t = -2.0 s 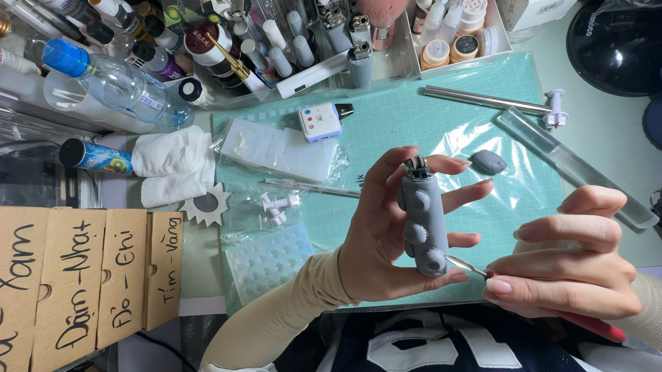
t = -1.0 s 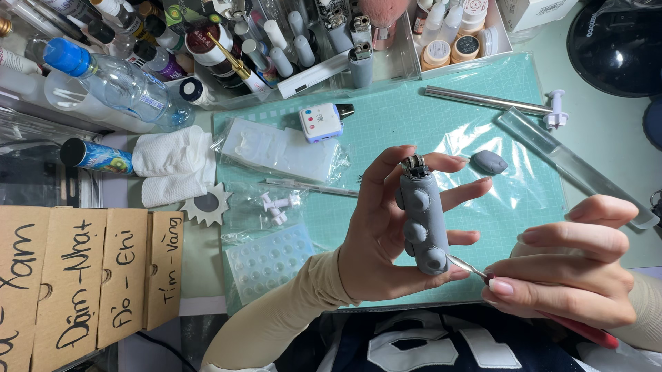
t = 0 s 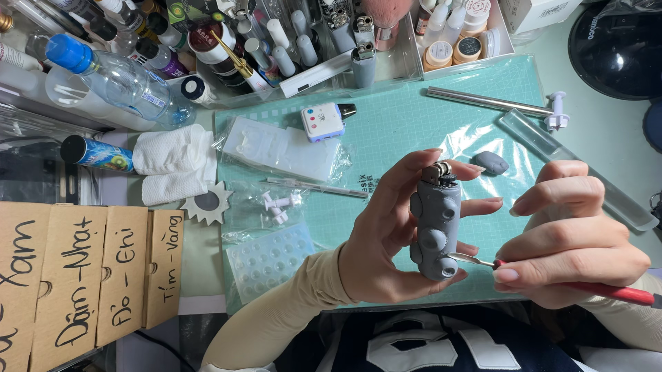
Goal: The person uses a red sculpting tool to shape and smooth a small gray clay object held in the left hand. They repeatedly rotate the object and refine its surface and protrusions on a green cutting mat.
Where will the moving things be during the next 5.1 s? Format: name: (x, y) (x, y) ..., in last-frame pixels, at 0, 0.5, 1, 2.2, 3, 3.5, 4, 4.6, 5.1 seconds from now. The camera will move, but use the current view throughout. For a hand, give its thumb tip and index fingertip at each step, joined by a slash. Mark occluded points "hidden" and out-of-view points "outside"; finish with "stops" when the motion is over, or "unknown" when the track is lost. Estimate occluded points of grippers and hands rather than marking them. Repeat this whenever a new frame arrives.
gray clay-covered lighter: (437, 224) (431, 224) (445, 217) (461, 254) (461, 256) (460, 259) stops
red sculpting tool: (575, 283) (558, 291) (640, 216) (592, 244) (591, 249) (591, 253) (589, 256) stops
left hand: (458, 282)/(430, 155) (457, 286)/(420, 155) (473, 290)/(438, 140) (448, 350)/(466, 196) (445, 352)/(463, 193) (443, 355)/(465, 194) (444, 353)/(468, 196) (445, 355)/(469, 206) (448, 355)/(466, 210)
right hand: (490, 285)/(496, 271) (478, 282)/(495, 272) (621, 237)/(619, 223) (538, 289)/(545, 282) (529, 289)/(545, 281) (539, 296)/(543, 287) (533, 298)/(540, 288) (535, 298)/(538, 290) (526, 295)/(536, 286)

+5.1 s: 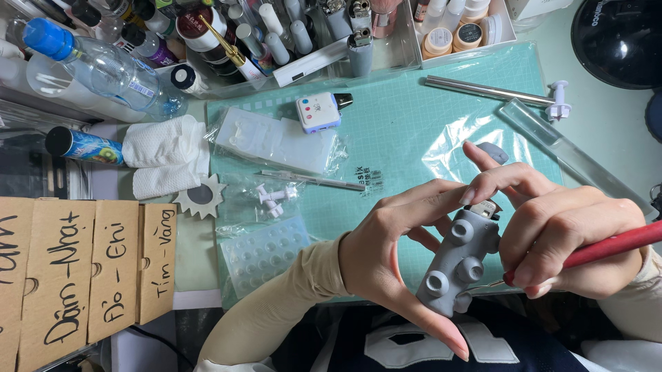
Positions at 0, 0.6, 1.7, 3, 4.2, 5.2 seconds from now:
gray clay-covered lighter: (458, 258) (423, 193) (381, 150) (428, 194) stops
red sculpting tool: (590, 253) (660, 133) (468, 227) (538, 285) (540, 283) (636, 214)
left hand: (448, 354)/(467, 205) (438, 285)/(423, 126) (415, 167)/(348, 109) (457, 202)/(420, 149) (455, 203)/(429, 164) (449, 195)/(412, 140)
right hand: (529, 293)/(538, 284) (622, 119)/(619, 111) (431, 226)/(448, 191) (478, 243)/(480, 223) (485, 236)/(482, 219) (580, 189)/(573, 174)

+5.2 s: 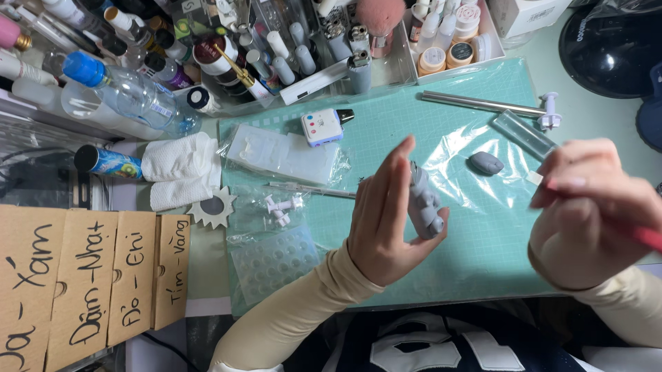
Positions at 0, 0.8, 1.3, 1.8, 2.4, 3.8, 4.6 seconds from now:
gray clay-covered lighter: (423, 203) (431, 217) (450, 200) (451, 230) (435, 209) (437, 228) (447, 225)
red sculpting tool: (615, 219) (527, 234) (580, 235) (583, 209) (619, 245) (589, 254) (588, 259)
left hand: (445, 206)/(405, 155) (460, 229)/(407, 212) (377, 196)/(422, 162) (395, 276)/(465, 180) (383, 250)/(455, 157) (409, 298)/(450, 174) (437, 304)/(439, 175)
right hand: (564, 198)/(556, 184) (444, 239)/(496, 209) (491, 221)/(547, 204) (509, 228)/(553, 193) (608, 251)/(558, 227) (536, 236)/(521, 226) (536, 232)/(522, 225)

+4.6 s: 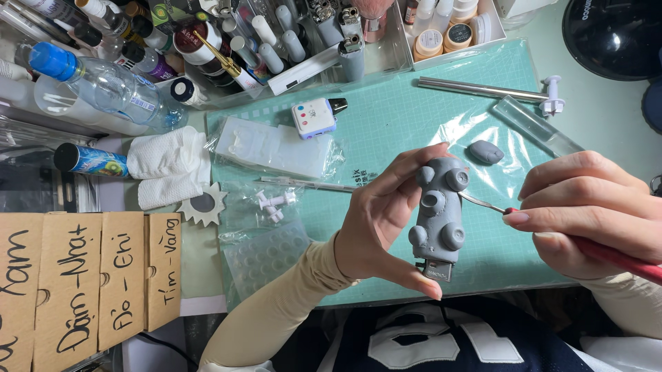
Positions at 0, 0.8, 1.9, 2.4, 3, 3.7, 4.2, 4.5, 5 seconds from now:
gray clay-covered lighter: (441, 215) (445, 215) (449, 216) (449, 216) (449, 214) (450, 211) (450, 212) (455, 221) (469, 269)
red sculpting tool: (588, 247) (588, 252) (582, 264) (581, 266) (580, 269) (578, 270) (576, 271) (633, 252) (622, 195)
left hand: (430, 297)/(432, 162) (450, 297)/(421, 169) (468, 282)/(425, 170) (471, 272)/(428, 176) (472, 271)/(432, 182) (471, 264)/(438, 182) (467, 260)/(442, 184) (470, 278)/(442, 182) (448, 333)/(469, 224)
right hand: (533, 219)/(519, 212) (525, 225)/(514, 216) (522, 240)/(511, 223) (522, 244)/(512, 225) (519, 245)/(510, 226) (519, 238)/(511, 224) (513, 235)/(501, 223) (603, 249)/(576, 226) (592, 222)/(568, 218)

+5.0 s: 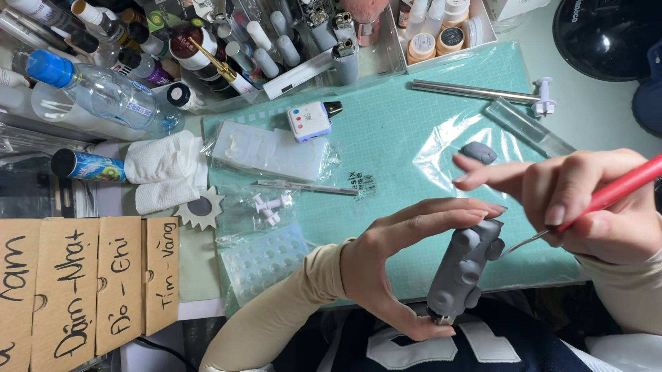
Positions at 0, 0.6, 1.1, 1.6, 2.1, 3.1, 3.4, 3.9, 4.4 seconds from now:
gray clay-covered lighter: (463, 270) (463, 277) (459, 272) (437, 224) (433, 216) (455, 248) (456, 249) (456, 249) (455, 241)
red sculpting tool: (610, 194) (609, 199) (589, 187) (539, 164) (608, 201) (602, 226) (603, 224) stops
left hand: (444, 335)/(462, 225) (447, 339)/(471, 229) (445, 334)/(463, 224) (453, 284)/(426, 185) (449, 249)/(413, 186) (454, 271)/(466, 226) (456, 270)/(466, 226) (456, 268)/(467, 228) (452, 258)/(473, 225)
right hand: (582, 221)/(559, 218) (575, 231)/(556, 229) (557, 209)/(546, 220) (511, 153)/(491, 180) (581, 193)/(525, 173) (535, 247)/(538, 242) (539, 242)/(543, 242) (538, 240)/(541, 240) (525, 237)/(539, 233)

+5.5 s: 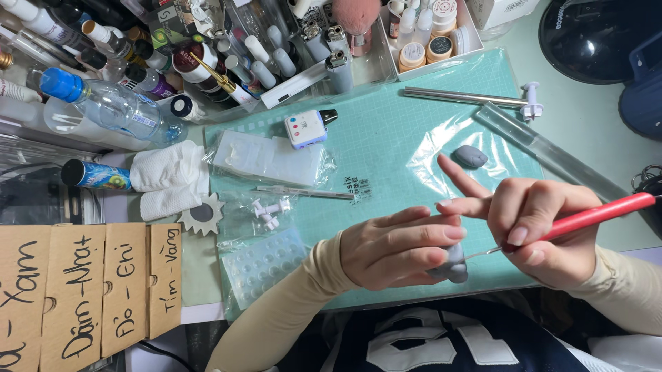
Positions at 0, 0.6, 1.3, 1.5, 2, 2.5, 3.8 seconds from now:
gray clay-covered lighter: (449, 258) (451, 258) (423, 244) (424, 253) (426, 253) (426, 255) (434, 257)
red sculpting tool: (577, 221) (580, 239) (584, 205) (583, 203) (582, 202) (579, 200) (581, 205)
left hand: (442, 277)/(446, 251) (444, 271)/(450, 252) (366, 277)/(461, 219) (368, 289)/(458, 225) (373, 299)/(456, 217) (375, 302)/(458, 221) (403, 317)/(454, 204)
right hand: (526, 249)/(519, 242) (517, 256)/(521, 255) (535, 225)/(532, 226) (525, 213)/(523, 217) (523, 205)/(535, 225) stops

